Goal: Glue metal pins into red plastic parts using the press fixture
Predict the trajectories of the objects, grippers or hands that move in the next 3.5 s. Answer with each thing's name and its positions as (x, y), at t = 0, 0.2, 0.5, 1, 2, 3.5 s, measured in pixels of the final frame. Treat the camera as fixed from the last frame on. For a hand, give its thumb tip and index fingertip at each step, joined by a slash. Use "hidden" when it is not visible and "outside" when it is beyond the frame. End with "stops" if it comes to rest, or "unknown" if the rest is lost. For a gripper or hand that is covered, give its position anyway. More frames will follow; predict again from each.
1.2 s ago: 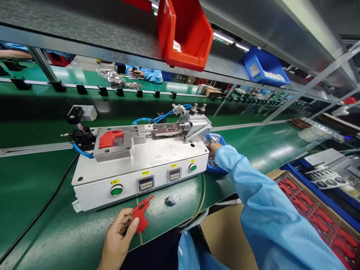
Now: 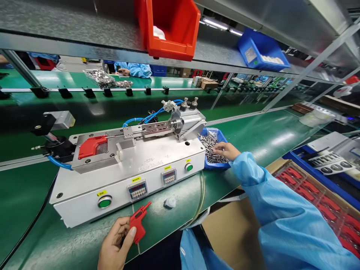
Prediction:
red plastic gun-shaped part: (138, 223) (138, 223) (138, 223) (142, 218) (138, 215) (90, 136)
red plastic gun-shaped part: (91, 146) (91, 146) (91, 146) (91, 146) (91, 146) (138, 161)
small metal pin: (215, 149) (215, 148) hidden hidden (108, 127) hidden
left hand: (135, 224)/(133, 221) (135, 223)/(134, 221) (135, 223)/(134, 221) (137, 220)/(138, 222) (134, 217)/(134, 219) (80, 134)/(88, 132)

